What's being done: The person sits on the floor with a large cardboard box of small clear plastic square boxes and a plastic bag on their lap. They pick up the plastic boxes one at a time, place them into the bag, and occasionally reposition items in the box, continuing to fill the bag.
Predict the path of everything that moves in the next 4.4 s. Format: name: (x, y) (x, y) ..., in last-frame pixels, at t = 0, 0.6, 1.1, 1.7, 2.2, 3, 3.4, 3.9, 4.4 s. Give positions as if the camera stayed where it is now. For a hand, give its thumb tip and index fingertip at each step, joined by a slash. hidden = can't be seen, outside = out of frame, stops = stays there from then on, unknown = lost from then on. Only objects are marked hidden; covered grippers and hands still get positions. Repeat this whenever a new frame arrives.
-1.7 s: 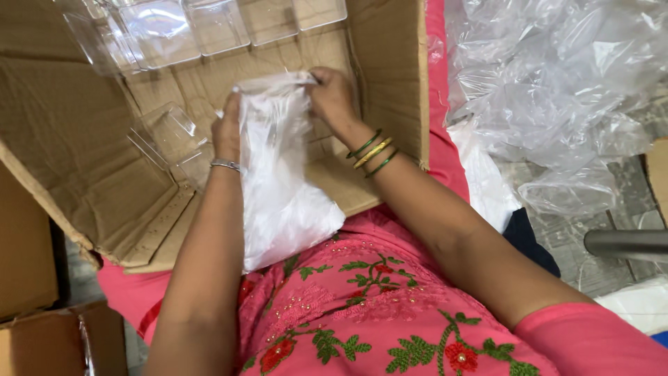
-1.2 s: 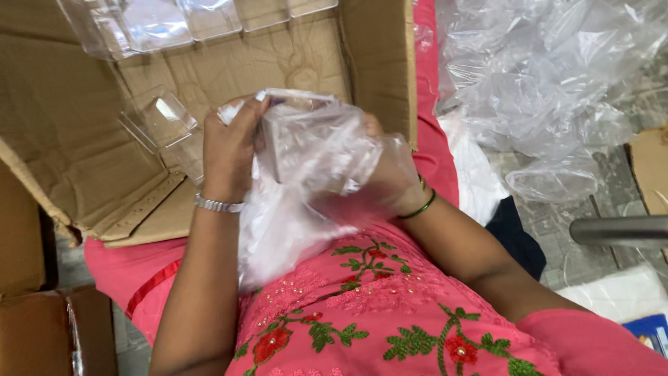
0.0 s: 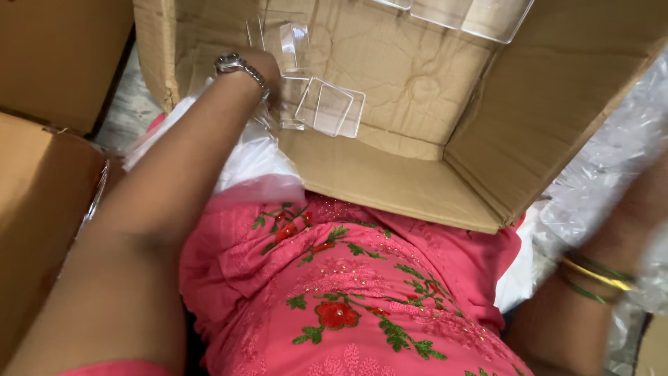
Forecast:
bunch of plastic bags: (245, 162) (264, 169) (311, 178) (324, 193) (322, 190) (319, 174) (304, 176) (342, 169) (325, 173)
clear square plastic box: (289, 102) (317, 100) (382, 88) (374, 106) (381, 119) (381, 101) (390, 110) (418, 133) (418, 133)
clear square plastic lid: (324, 107) (340, 113) (425, 101) (406, 107) (414, 112) (393, 100) (388, 105) hidden hidden
left hand: (280, 106)/(264, 87) (332, 118)/(310, 105) (387, 93)/(376, 70) (375, 98)/(384, 88) (381, 109)/(387, 93) (366, 80)/(368, 84) (360, 89)/(352, 83) (391, 73)/(382, 61) (385, 88)/(378, 80)

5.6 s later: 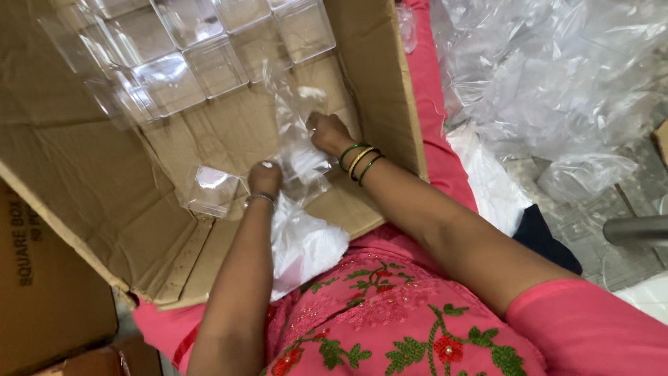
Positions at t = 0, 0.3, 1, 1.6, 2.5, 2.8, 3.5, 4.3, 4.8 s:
bunch of plastic bags: (303, 242) (301, 248) (283, 268) (306, 258) (274, 211) (301, 219) (292, 235) (294, 247) (295, 249)
clear square plastic box: (306, 173) (306, 173) (288, 187) (540, 39) hidden hidden hidden hidden hidden
clear square plastic lid: (306, 167) (306, 167) (286, 173) hidden hidden hidden hidden hidden hidden
clear plastic bag: (292, 131) (291, 128) (268, 166) (534, 31) hidden hidden hidden hidden hidden
clear square plastic box: (211, 191) (211, 191) (211, 191) (211, 191) (234, 165) (259, 173) (267, 162) (264, 144) (245, 143)
clear square plastic lid: (242, 195) (242, 195) (242, 195) (242, 195) (242, 195) (242, 195) (292, 156) (263, 125) (260, 135)
left hand: (278, 152)/(273, 157) (271, 156)/(274, 165) (256, 160)/(260, 164) (306, 163)/(303, 167) (212, 171)/(208, 172) (243, 169)/(240, 170) (263, 160)/(255, 163) (247, 124)/(271, 117) (243, 128)/(247, 118)
right hand: (315, 127)/(305, 116) (312, 136)/(297, 127) (327, 141)/(298, 140) (532, 45)/(560, 21) (450, 21)/(469, 12) (344, 56)/(369, 21) (308, 138)/(314, 139) (294, 94)/(289, 73) (290, 140)/(278, 106)

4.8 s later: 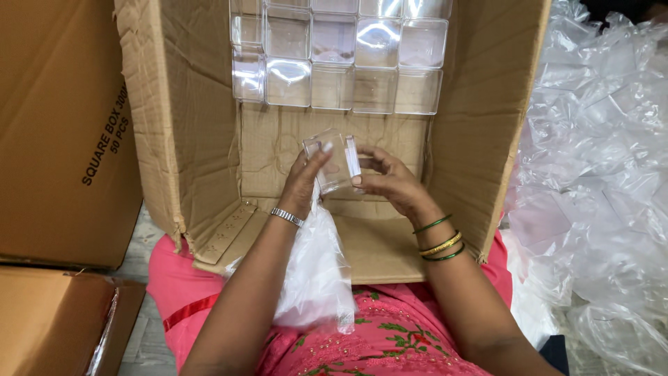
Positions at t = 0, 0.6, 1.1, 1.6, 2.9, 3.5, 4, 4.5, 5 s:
bunch of plastic bags: (313, 272) (312, 273) (304, 277) (302, 279) (330, 264) (316, 273) (309, 265) (339, 261) (349, 256)
clear square plastic box: (330, 162) (338, 172) (328, 172) (328, 177) hidden hidden hidden (364, 194) (379, 159)
clear square plastic lid: (353, 162) (338, 194) (329, 197) (330, 186) hidden hidden hidden (364, 186) (377, 150)
clear plastic bag: hidden hidden hidden hidden hidden (362, 212) (387, 191) (379, 156) (388, 125)
left hand: (326, 150)/(327, 143) (328, 154)/(333, 153) (319, 154)/(325, 155) (316, 159)/(328, 156) (347, 178)/(343, 145) (336, 177)/(331, 163) (343, 148)/(342, 167) (342, 164)/(340, 175) (351, 138)/(355, 146)
right hand: (360, 176)/(358, 146) (353, 189)/(352, 142) (341, 193)/(349, 139) (339, 198)/(345, 144) (363, 170)/(359, 161) (389, 161)/(384, 166) (447, 128)/(447, 135) (381, 169)/(375, 160) (405, 147)/(381, 147)

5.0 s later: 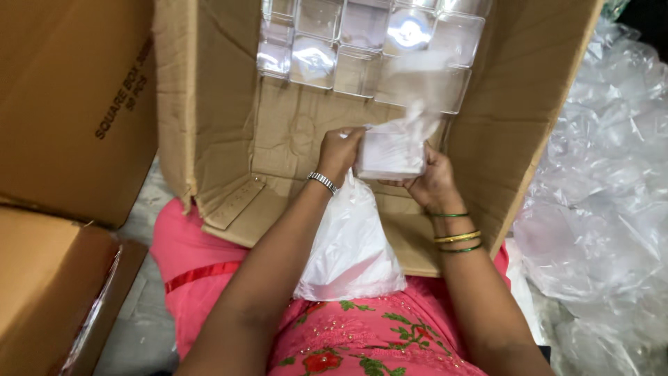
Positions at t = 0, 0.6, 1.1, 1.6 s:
bunch of plastic bags: (350, 245) (337, 261) (329, 262) (324, 267)
clear square plastic box: (391, 153) (407, 184) (395, 163) (396, 155)
clear square plastic lid: (391, 144) (400, 147) (408, 149) (402, 140)
clear plastic bag: (405, 120) (416, 174) (388, 169) (390, 157)
left hand: (366, 129)/(369, 137) (373, 160)/(374, 167) (361, 169)/(371, 161) (354, 177)/(371, 162)
right hand: (420, 145)/(395, 141) (418, 160)/(399, 150) (427, 145)/(412, 146) (433, 151)/(436, 145)

